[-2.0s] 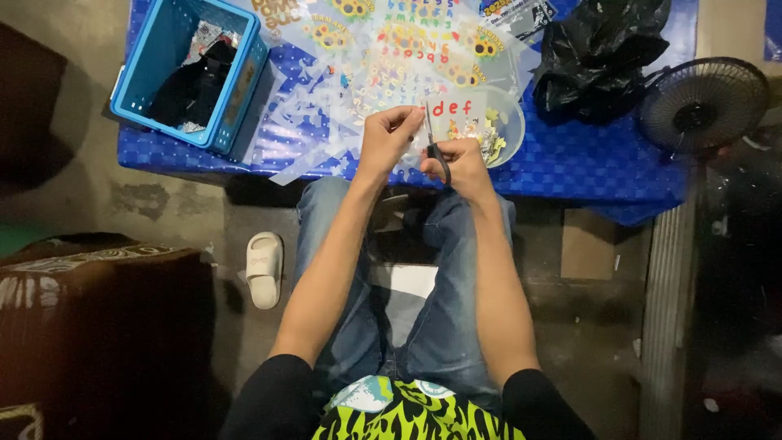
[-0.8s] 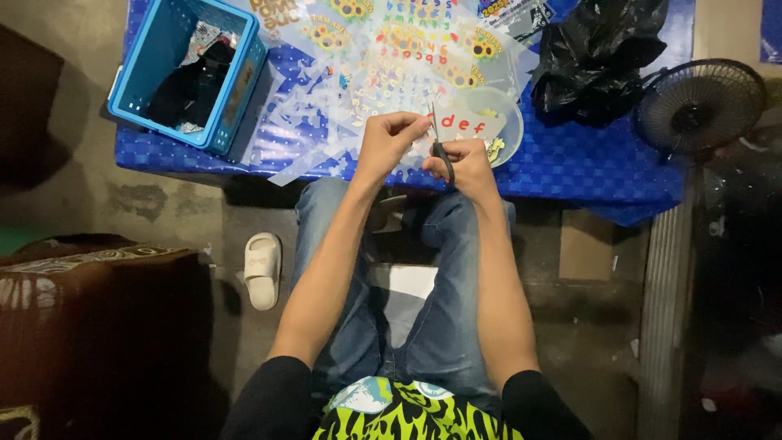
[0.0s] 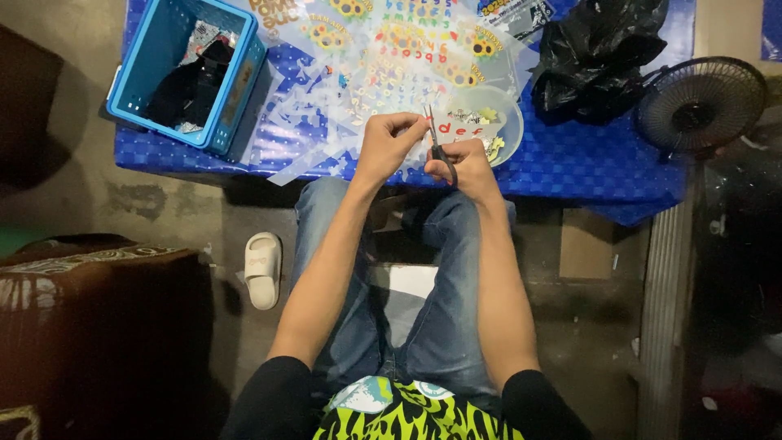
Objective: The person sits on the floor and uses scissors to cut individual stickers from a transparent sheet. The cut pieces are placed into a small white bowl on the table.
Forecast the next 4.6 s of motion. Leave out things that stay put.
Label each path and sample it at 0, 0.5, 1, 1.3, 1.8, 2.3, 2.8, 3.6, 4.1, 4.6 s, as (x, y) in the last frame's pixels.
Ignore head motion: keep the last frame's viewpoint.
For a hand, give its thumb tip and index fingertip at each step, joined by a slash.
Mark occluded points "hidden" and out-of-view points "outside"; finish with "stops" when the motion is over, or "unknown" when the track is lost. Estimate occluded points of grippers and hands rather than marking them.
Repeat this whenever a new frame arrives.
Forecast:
transparent strip with red letters def: (459, 131) (454, 140) (454, 135) (452, 133) (449, 136) (446, 141) (447, 140) (446, 137) (443, 135) (447, 130)
right hand: (417, 164)/(431, 171) (420, 170)/(436, 177) (418, 162)/(430, 170) (417, 156)/(432, 165) (414, 161)/(433, 169) (418, 171)/(431, 173) (420, 165)/(433, 172) (415, 159)/(429, 168) (414, 159)/(429, 167) (408, 151)/(427, 165)

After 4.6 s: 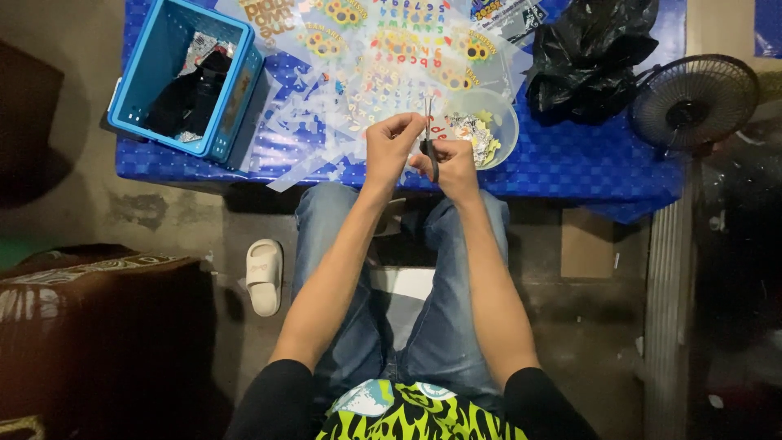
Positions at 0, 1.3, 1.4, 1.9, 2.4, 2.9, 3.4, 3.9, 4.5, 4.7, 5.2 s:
black-handled scissors: (428, 142) (426, 142) (426, 142) (428, 140) (423, 142) (425, 140) (424, 141) (426, 141) (426, 142) (425, 141) (461, 124)
transparent strip with red letters def: (441, 134) (439, 125) (439, 123) (441, 113) (434, 110) (431, 105) (422, 100) (419, 97) (418, 99) (376, 88) (376, 88)
right hand: (403, 156)/(422, 169) (402, 157)/(424, 168) (402, 157)/(425, 170) (405, 154)/(427, 170) (400, 157)/(422, 166) (401, 158)/(422, 168) (402, 157)/(420, 163) (405, 160)/(419, 155) (402, 160)/(418, 160) (404, 159)/(421, 166) (426, 128)/(435, 120)

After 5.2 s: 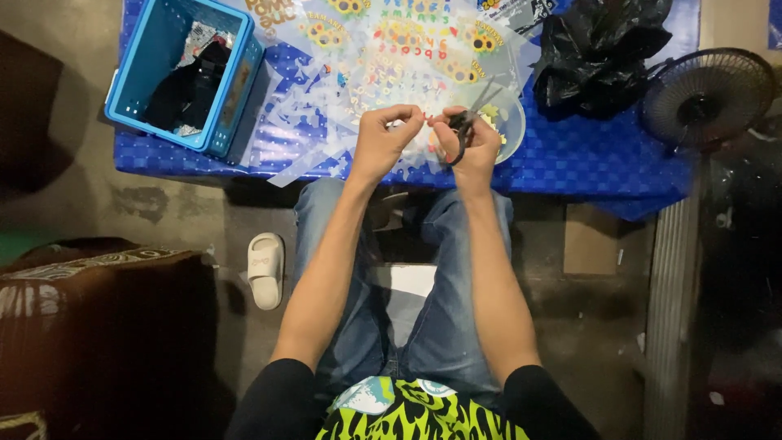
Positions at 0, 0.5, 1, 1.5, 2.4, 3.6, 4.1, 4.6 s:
black-handled scissors: (467, 119) (522, 118) (524, 121) (523, 120) (495, 126) (462, 54) (473, 67) (487, 69)
transparent strip with red letters def: (379, 83) (379, 83) hidden hidden (395, 77) (438, 47) (425, 43) (437, 70)
left hand: (423, 116)/(424, 116) (403, 96)/(408, 94) (375, 75)/(391, 93) (412, 114)/(404, 78) (390, 75)/(393, 90) (427, 62)/(440, 52) (437, 61)/(435, 61) (448, 66)/(438, 69)
right hand: (430, 123)/(440, 114) (492, 107)/(507, 109) (503, 117)/(509, 115) (501, 113)/(501, 117) (477, 122)/(479, 124) (437, 54)/(449, 38) (446, 54)/(459, 49) (467, 54)/(481, 50)

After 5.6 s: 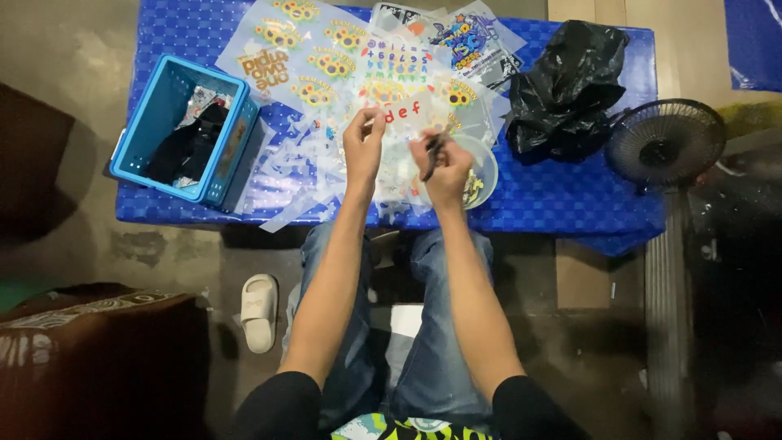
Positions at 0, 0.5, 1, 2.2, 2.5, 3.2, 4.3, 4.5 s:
black-handled scissors: (434, 149) (406, 158) (416, 150) (414, 149) stops
transparent strip with red letters def: (402, 112) (414, 110) (428, 113) (424, 108) (423, 110) (412, 125) (419, 126) (418, 127)
left hand: (383, 113)/(388, 114) (393, 112)/(393, 111) (414, 123)/(411, 108) (412, 124)/(413, 128) (414, 126)/(416, 131) (399, 132)/(394, 139) (402, 123)/(401, 133) (400, 125)/(400, 134)
right hand: (410, 145)/(423, 140) (380, 171)/(391, 164) (389, 153)/(398, 158) (390, 151)/(400, 167) (388, 153)/(400, 172) (385, 172)/(399, 181) (389, 167)/(398, 176) (390, 168)/(399, 178)

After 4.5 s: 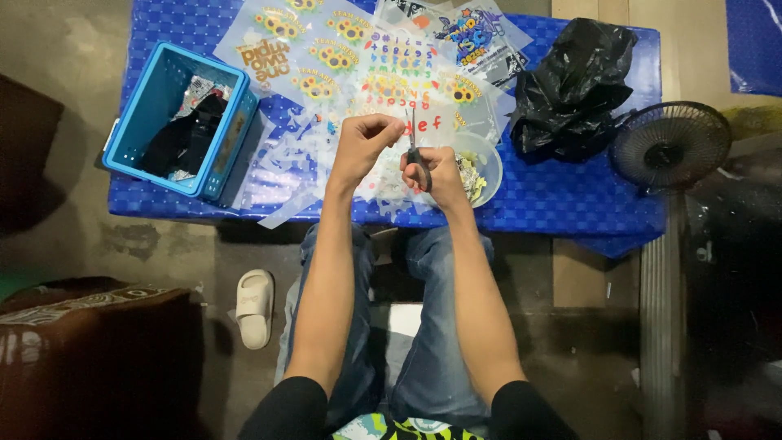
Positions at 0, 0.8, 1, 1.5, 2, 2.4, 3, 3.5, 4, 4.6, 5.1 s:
black-handled scissors: (413, 150) (415, 150) (414, 151) (410, 148) (412, 146) (407, 142) (433, 131) (441, 132) (414, 150) stops
transparent strip with red letters def: (423, 125) (423, 129) (421, 130) (418, 132) (418, 129) (412, 127) (401, 150) (404, 135) stops
left hand: (404, 122)/(404, 132) (406, 125)/(405, 134) (405, 127)/(405, 135) (404, 127)/(403, 134) (402, 117)/(406, 128) (390, 112)/(399, 120) (413, 125)/(412, 117) (411, 115)/(412, 124) (404, 114)/(402, 124) (405, 116)/(405, 123) (409, 119)/(409, 125)
right hand: (394, 166)/(402, 176) (394, 162)/(408, 177) (395, 163)/(405, 176) (397, 155)/(398, 168) (394, 152)/(401, 169) (400, 137)/(392, 164) (406, 137)/(417, 121) (413, 131)/(421, 127) (386, 164)/(401, 169) (387, 161)/(403, 177) (390, 157)/(403, 173)

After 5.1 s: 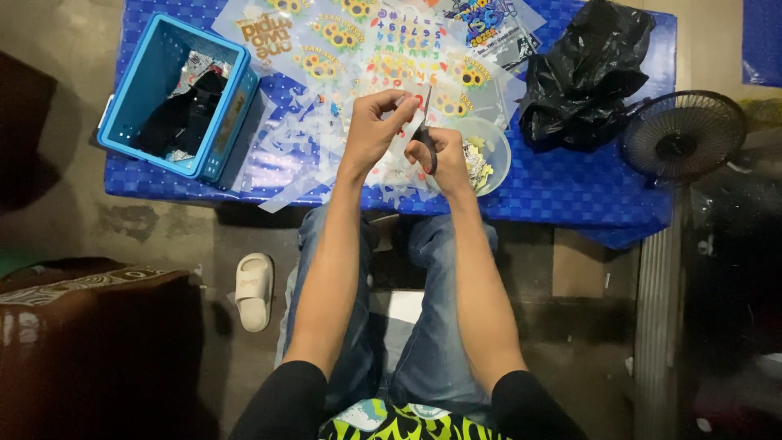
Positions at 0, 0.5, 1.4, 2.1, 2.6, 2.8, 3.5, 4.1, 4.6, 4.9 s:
left hand: (417, 101)/(417, 108) (420, 98)/(423, 106) (413, 106)/(411, 116) (418, 105)/(418, 110) (417, 111)/(415, 120) (415, 110)/(414, 119) (414, 114)/(408, 128) (414, 116)/(412, 122) (423, 107)/(421, 114) (428, 100)/(430, 108)
right hand: (396, 141)/(409, 159) (407, 131)/(416, 153) (403, 150)/(410, 161) (403, 148)/(417, 164) (399, 155)/(413, 166) (400, 157)/(413, 167) (399, 156)/(417, 172) (396, 156)/(413, 169) (397, 151)/(418, 167) (403, 137)/(422, 160)

